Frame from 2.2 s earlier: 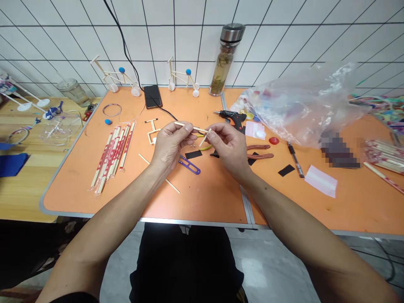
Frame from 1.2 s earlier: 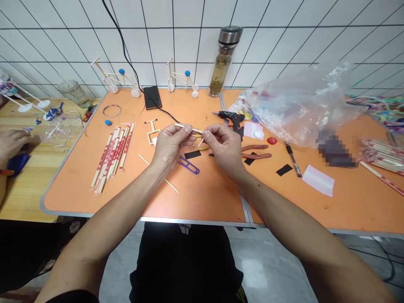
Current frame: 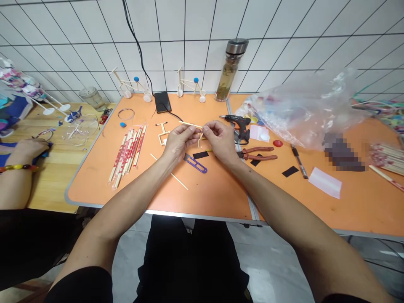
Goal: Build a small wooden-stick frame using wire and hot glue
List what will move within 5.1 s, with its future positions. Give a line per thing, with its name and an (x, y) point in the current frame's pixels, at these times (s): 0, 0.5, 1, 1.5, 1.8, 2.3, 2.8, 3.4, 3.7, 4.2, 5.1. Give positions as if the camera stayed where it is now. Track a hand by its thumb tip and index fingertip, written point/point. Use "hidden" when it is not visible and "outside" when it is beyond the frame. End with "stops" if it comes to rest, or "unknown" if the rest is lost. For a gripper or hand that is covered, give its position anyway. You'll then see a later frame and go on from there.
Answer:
T-shaped wooden stick piece: (194, 126) (194, 129) (194, 129) (194, 128) (194, 129) (194, 130) (194, 128) (194, 126) (192, 123) (189, 121) (182, 116)
black hot glue gun: (240, 122) (240, 122) (240, 122) (240, 122) (240, 122) (240, 122) (240, 122) (240, 122) (240, 122) (240, 121) (239, 114)
left hand: (199, 123)/(194, 129) (196, 125)/(192, 130) (198, 125)/(193, 131) (198, 125)/(193, 132) (199, 124)/(193, 132) (200, 126)/(194, 132) (194, 122)/(191, 128) (192, 119)/(188, 125) (192, 115)/(186, 123) (188, 111)/(183, 121) (181, 106)/(176, 116)
right hand: (201, 126)/(203, 131) (199, 127)/(203, 133) (199, 128)/(202, 133) (199, 128)/(202, 134) (199, 128)/(202, 134) (200, 129)/(203, 135) (200, 127)/(204, 134) (218, 120)/(208, 127) (230, 116)/(230, 119) (245, 127)/(250, 123) (237, 116)/(243, 117)

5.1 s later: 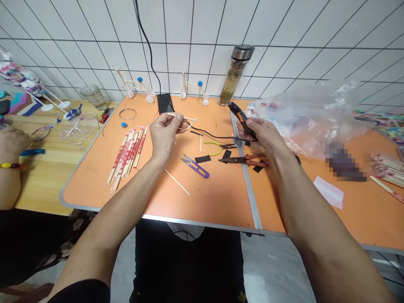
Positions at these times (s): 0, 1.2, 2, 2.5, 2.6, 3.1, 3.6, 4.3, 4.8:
black hot glue gun: (243, 119) (227, 123) (221, 124) stops
left hand: (186, 108)/(180, 119) (188, 112)/(185, 118) (193, 116)/(189, 120) stops
right hand: (240, 121)/(246, 122) (219, 132)/(222, 130) (219, 135)/(219, 127) stops

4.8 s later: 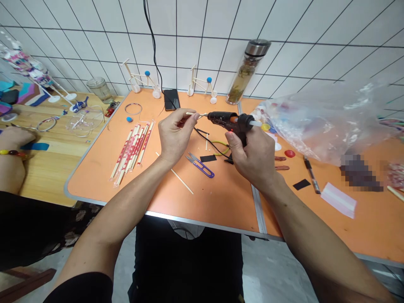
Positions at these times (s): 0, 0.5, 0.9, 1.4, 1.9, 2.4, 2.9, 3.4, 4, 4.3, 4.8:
T-shaped wooden stick piece: (198, 115) (198, 115) (198, 115) (199, 115) (193, 112) (193, 115) (192, 121) (193, 121) (197, 124) stops
left hand: (203, 113)/(198, 117) (203, 113)/(198, 117) (203, 112)/(199, 117) (203, 112)/(198, 117) (197, 103)/(190, 114) (196, 105)/(188, 118) (200, 108)/(187, 123) (197, 108)/(186, 122) (204, 113)/(192, 123) stops
right hand: (227, 134)/(228, 124) (228, 134)/(227, 125) (228, 134)/(228, 124) (227, 134)/(227, 125) (229, 134)/(228, 127) (228, 135)/(228, 128) (230, 134)/(231, 127) (224, 138)/(223, 128) (228, 135)/(227, 130) (225, 136)/(225, 132) (226, 136)/(225, 133)

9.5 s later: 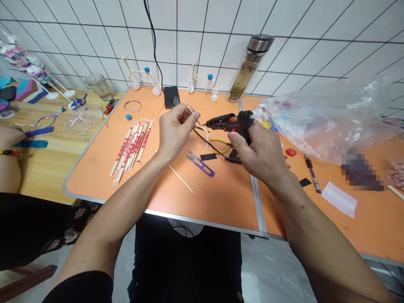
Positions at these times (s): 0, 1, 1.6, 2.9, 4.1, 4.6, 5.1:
T-shaped wooden stick piece: (198, 121) (196, 119) (197, 119) (192, 121) (193, 121) (190, 121) (188, 119)
black hot glue gun: (233, 123) (236, 122) (235, 122) (230, 126) (230, 125) (266, 101) (251, 115)
left hand: (204, 109)/(194, 121) (203, 107)/(192, 116) (203, 105)/(192, 116) (196, 104)/(183, 117) (198, 104)/(184, 117) (192, 108)/(183, 117) (189, 107)/(180, 117)
right hand: (229, 133)/(226, 127) (231, 132)/(229, 127) (231, 132)/(229, 128) (225, 134)/(224, 131) (226, 133)/(226, 130) (261, 108)/(256, 113) (248, 115)/(252, 117)

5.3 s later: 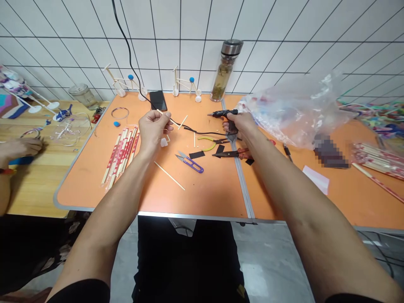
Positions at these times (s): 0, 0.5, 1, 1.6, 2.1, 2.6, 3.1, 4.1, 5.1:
T-shaped wooden stick piece: (173, 121) (173, 120) (174, 121) (170, 124) (181, 134) (188, 143) (189, 146) (187, 137) (194, 133)
black hot glue gun: (227, 115) (218, 116) (225, 118) stops
short wooden stick: (195, 139) (195, 139) hidden hidden (206, 137) (205, 152) (202, 155) (212, 146) (216, 140)
left hand: (172, 111)/(165, 120) (173, 110)/(165, 121) (174, 111)/(166, 122) (170, 111)/(164, 121) (191, 121)/(180, 129) (203, 137)/(193, 140) (205, 139)/(195, 142) (187, 125)/(184, 131) (190, 126)/(186, 131)
right hand: (226, 115)/(228, 115) (221, 121)/(218, 114) (200, 143)/(197, 149) (197, 145)/(188, 146) (206, 137)/(201, 141) (194, 154)/(193, 155) (191, 158)/(192, 162) (194, 151)/(198, 145) (201, 139)/(204, 140)

